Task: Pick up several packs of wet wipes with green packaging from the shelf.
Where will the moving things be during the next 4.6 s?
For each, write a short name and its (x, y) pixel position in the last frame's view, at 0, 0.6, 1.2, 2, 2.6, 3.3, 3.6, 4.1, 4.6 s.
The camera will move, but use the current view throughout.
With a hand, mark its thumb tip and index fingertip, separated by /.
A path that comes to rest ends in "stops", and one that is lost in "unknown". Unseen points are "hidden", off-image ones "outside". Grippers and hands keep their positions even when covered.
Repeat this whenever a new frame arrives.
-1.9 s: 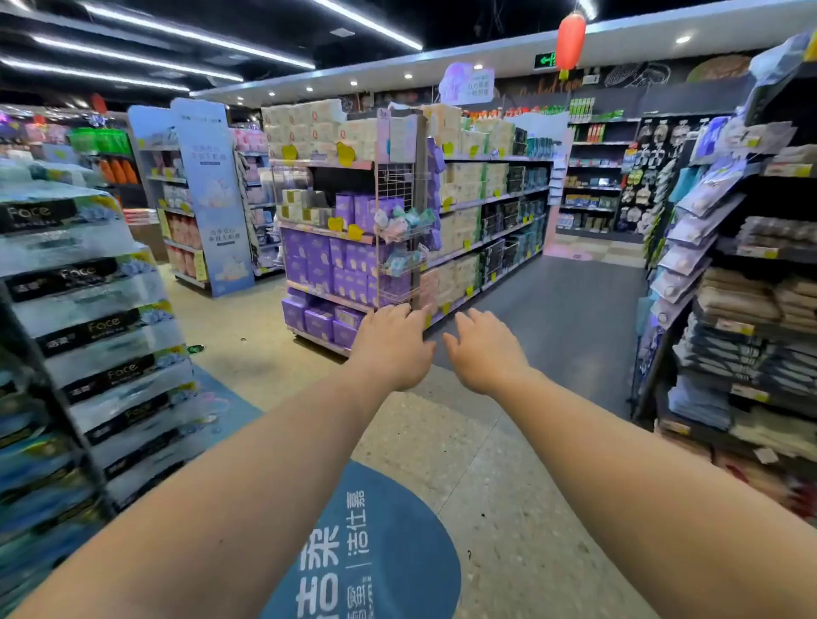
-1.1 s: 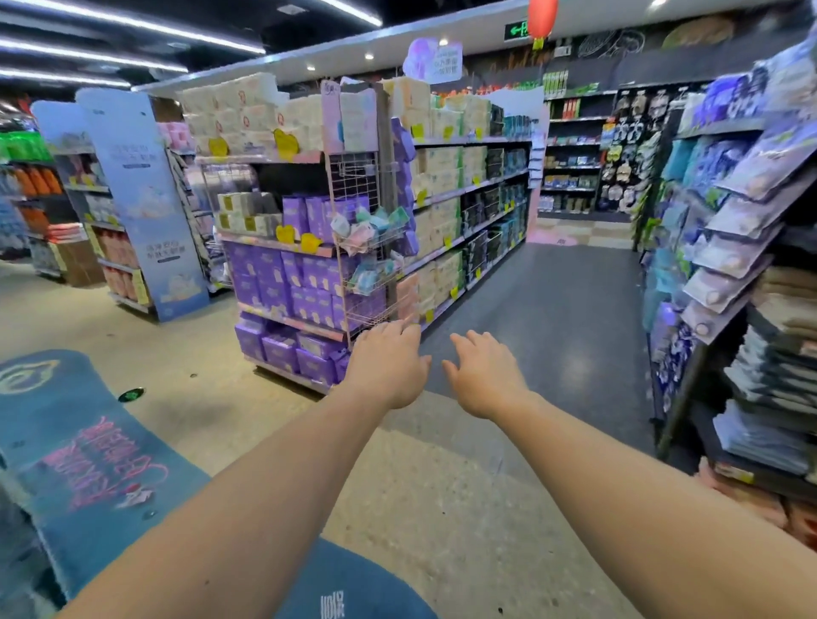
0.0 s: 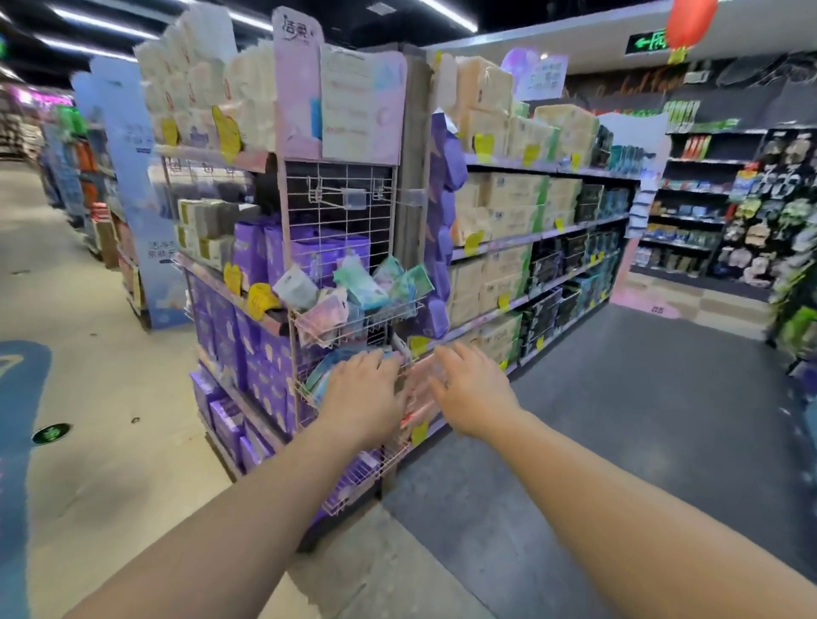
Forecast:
green wet wipes pack: (361, 286) (361, 286) (361, 286) (362, 287) (350, 255) (357, 263) (364, 271) hidden hidden
green wet wipes pack: hidden hidden hidden (396, 298) (396, 298) (385, 292) (376, 273) (367, 283) (365, 280)
green wet wipes pack: (411, 285) (411, 285) (411, 285) (411, 285) (411, 285) (411, 285) (411, 285) (413, 285) (391, 261)
left hand: (409, 382)/(397, 358) (392, 307)/(376, 292) (378, 288)/(361, 272) (383, 302)/(367, 277) (354, 260)/(353, 254) (367, 267)/(362, 259) (370, 254)/(377, 259) (382, 275)/(374, 275) (393, 275)/(377, 269)
right hand: (431, 374)/(436, 351) (400, 307)/(396, 289) (378, 268)/(371, 257) (374, 262)/(367, 266) (363, 246)/(361, 248) (398, 279)/(400, 278) (380, 244)/(383, 246) (410, 278)/(406, 270) (406, 223)/(396, 237)

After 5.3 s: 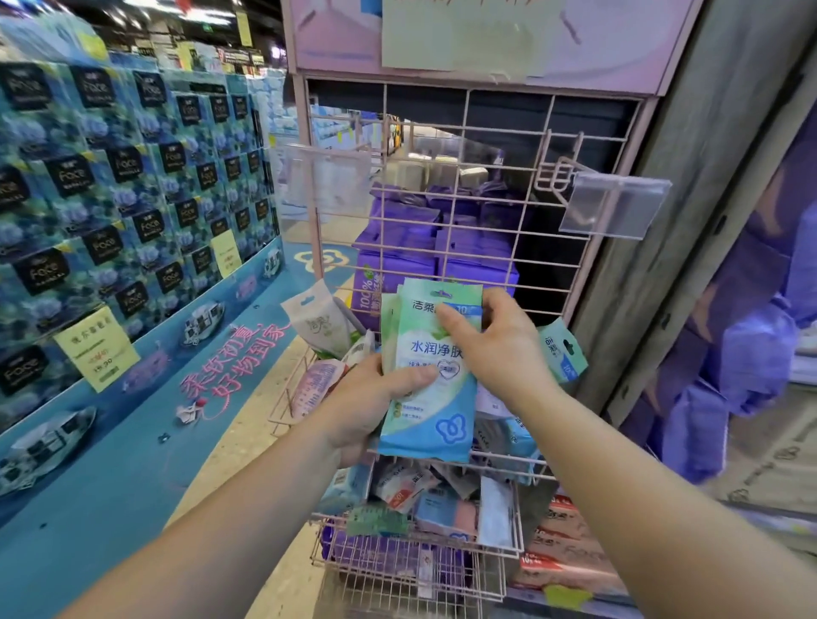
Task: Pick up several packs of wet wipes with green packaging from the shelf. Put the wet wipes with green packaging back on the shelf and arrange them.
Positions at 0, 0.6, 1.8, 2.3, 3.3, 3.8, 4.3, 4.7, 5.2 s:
green wet wipes pack: (433, 373) (457, 340) hidden hidden hidden hidden hidden hidden hidden
green wet wipes pack: (559, 352) (559, 352) (455, 341) (408, 334) (300, 325) (265, 337) (272, 336) (304, 328) (299, 328)
pink wet wipes pack: (445, 386) (445, 386) hidden hidden (427, 386) (431, 331) (497, 365) (482, 386) (442, 373)
left hand: (436, 378)/(444, 362) (445, 365)/(426, 315) (428, 328)/(434, 336) (419, 337)/(421, 314) (317, 318)/(320, 304) (284, 329)/(294, 315) (284, 327)/(296, 318) (318, 323)/(323, 314) (306, 326)/(319, 315)
right hand: (437, 307)/(456, 308) (490, 340)/(501, 324) (492, 275)/(492, 290) (446, 267)/(459, 267) (438, 430)/(426, 357) (453, 347)/(457, 321) (545, 365)/(517, 344) (498, 359)/(537, 306) (446, 357)/(457, 315)

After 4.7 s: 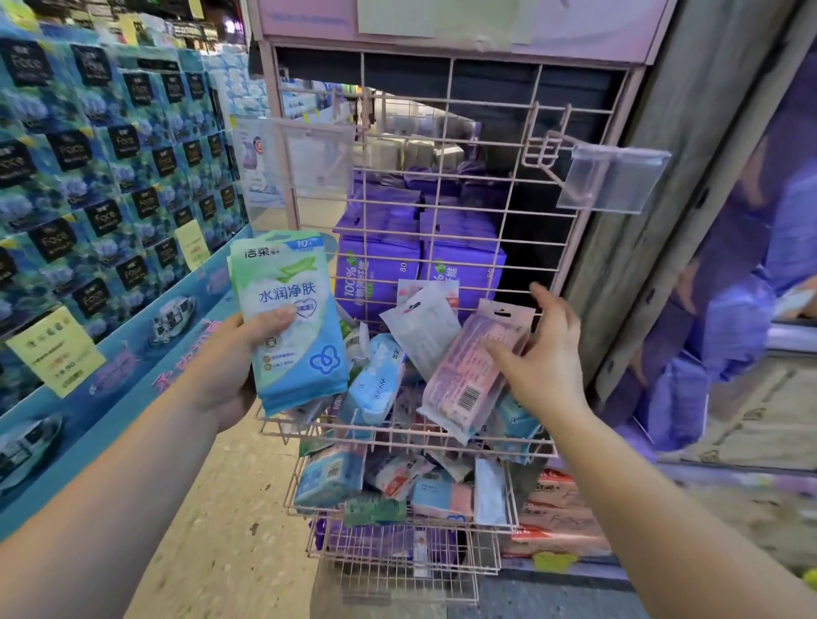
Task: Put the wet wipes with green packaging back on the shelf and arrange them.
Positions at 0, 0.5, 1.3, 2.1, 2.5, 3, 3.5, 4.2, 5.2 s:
green wet wipes pack: (291, 322) (287, 323) (310, 318) (313, 319) (294, 333) (271, 346) (265, 347) (257, 355) hidden
green wet wipes pack: (374, 510) (374, 510) (374, 510) (374, 510) (374, 510) (374, 510) (372, 511) (371, 499) (383, 390)
pink wet wipes pack: (475, 370) (434, 359) (433, 379) stops
thick blue and pink wipes pack: (514, 424) (514, 424) (497, 402) (497, 566) (419, 498) (413, 474) (383, 481) stops
left hand: (304, 315)/(308, 305) (291, 318)/(303, 306) (319, 312)/(327, 304) (318, 315)/(327, 304) (299, 331)/(312, 315) (275, 346)/(296, 327) (268, 347)/(289, 325) (270, 359)/(280, 338) (325, 332)/(381, 345)
right hand: (490, 343)/(527, 286) (437, 343)/(446, 299) (475, 410)/(495, 350) (507, 542)/(472, 518) (420, 484)/(416, 490) (425, 478)/(444, 470) (387, 530)/(398, 497) (406, 449)/(402, 457) (398, 286)/(426, 323)

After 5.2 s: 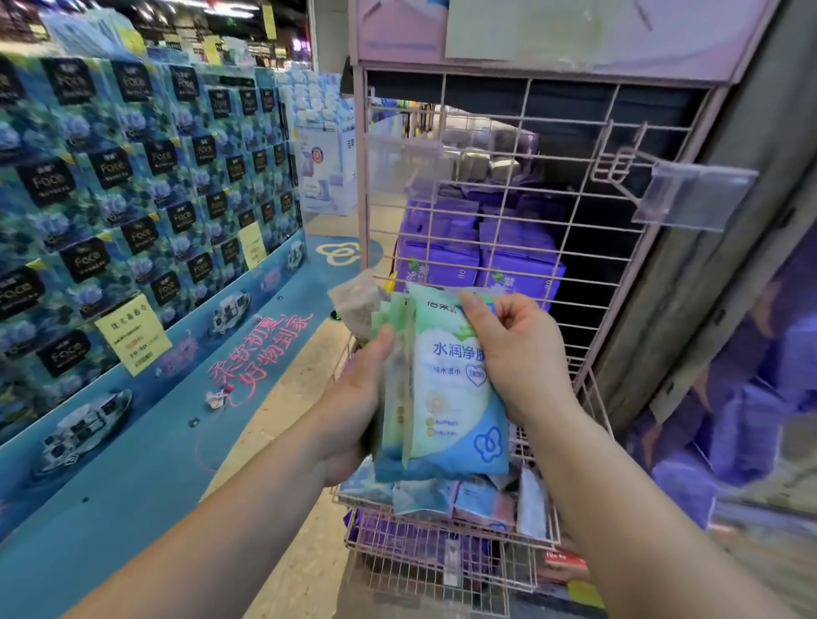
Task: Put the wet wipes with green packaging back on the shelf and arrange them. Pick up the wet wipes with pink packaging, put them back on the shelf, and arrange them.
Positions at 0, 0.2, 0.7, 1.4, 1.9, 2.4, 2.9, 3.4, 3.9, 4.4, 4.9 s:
green wet wipes pack: (452, 383) (494, 389) (641, 385) (605, 389) (603, 390) (593, 382) stops
pink wet wipes pack: (485, 383) (485, 383) (485, 383) (485, 383) (485, 383) (502, 408) (488, 378) (487, 375) (522, 374) (409, 455) hidden
pink wet wipes pack: hidden (364, 378) (364, 378) (364, 378) (364, 378) (364, 378) (372, 371) (376, 374) (391, 362) (456, 426) (479, 441)
left hand: (397, 327)/(444, 345) (476, 361)/(474, 351) (600, 398)/(539, 303) (574, 405)/(559, 336) (561, 407)/(570, 357) (528, 383)/(525, 345) (395, 391)/(370, 342) (383, 398)/(377, 355) (350, 300)/(358, 319) (422, 352)/(440, 364) (500, 390)/(486, 369)
right hand: (465, 289)/(490, 326) (493, 301)/(517, 332) (609, 395)/(575, 356) (573, 409)/(567, 370) (576, 402)/(579, 376) (617, 406)/(632, 387) (486, 400)/(521, 372) (477, 398)/(489, 390) (518, 375)/(520, 361) (444, 445)/(476, 375) (483, 464)/(480, 423)

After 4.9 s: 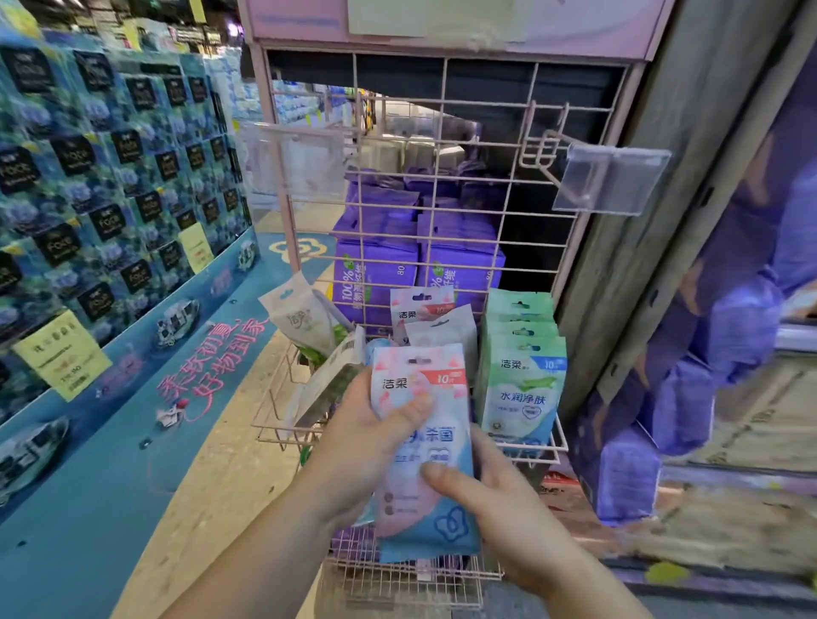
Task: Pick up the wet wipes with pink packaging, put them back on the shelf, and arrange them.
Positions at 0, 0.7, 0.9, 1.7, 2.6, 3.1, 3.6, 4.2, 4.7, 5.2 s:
pink wet wipes pack: (423, 449) (539, 445) (514, 442) (498, 452) (505, 439) (517, 440) (520, 423) (498, 427) (509, 420) (556, 457)
thick blue and pink wipes pack: (370, 388) (370, 388) (370, 388) (370, 388) (370, 388) (370, 388) (370, 388) (361, 386) (386, 358) (385, 547)
white wet wipes pack: (443, 331) (414, 370) (379, 394) (303, 346) (317, 399) stops
left hand: (436, 396)/(424, 373) (366, 350)/(388, 352) (356, 357)/(353, 362) (250, 342)/(255, 342) (412, 392)/(408, 358) (398, 360)/(362, 329) (416, 319)/(405, 293) (385, 397)/(348, 339) (389, 378)/(366, 334) (399, 547)/(377, 535)
right hand: (423, 477)/(422, 430) (525, 477)/(524, 433) (516, 459)/(505, 429) (490, 471)/(484, 440) (506, 448)/(490, 426) (519, 452)/(504, 428) (516, 437)/(516, 413) (496, 438)/(492, 412) (507, 435)/(504, 411) (567, 490)/(540, 449)

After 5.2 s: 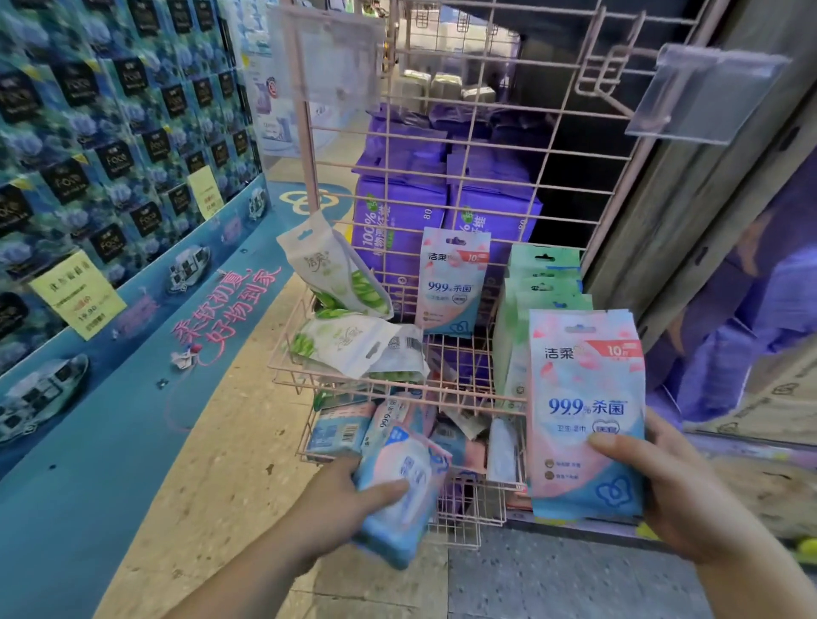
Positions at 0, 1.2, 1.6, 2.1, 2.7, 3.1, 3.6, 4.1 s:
pink wet wipes pack: (585, 415) (474, 412) (537, 308) (536, 330) (451, 268) (431, 319) (443, 297) (438, 299)
thick blue and pink wipes pack: (401, 491) hidden (430, 425) stops
white wet wipes pack: (342, 342) (342, 342) (355, 343) (322, 336) (342, 316) (346, 323) (340, 312) (340, 312)
white wet wipes pack: (400, 355) (400, 355) (400, 355) (345, 346) (289, 336) stops
left hand: (414, 492)/(391, 480) (440, 430)/(440, 390) (360, 337)/(355, 291) (424, 371)/(411, 328) (327, 291)/(333, 268) (324, 292)/(329, 254) (440, 341)/(451, 312) (440, 341)/(444, 323)
right hand: (594, 449)/(567, 407) (495, 430)/(473, 395) (559, 327)/(540, 306) (549, 356)/(533, 331) (450, 302)/(462, 279) (446, 324)/(468, 291) (440, 298)/(446, 276) (454, 306)/(452, 300)

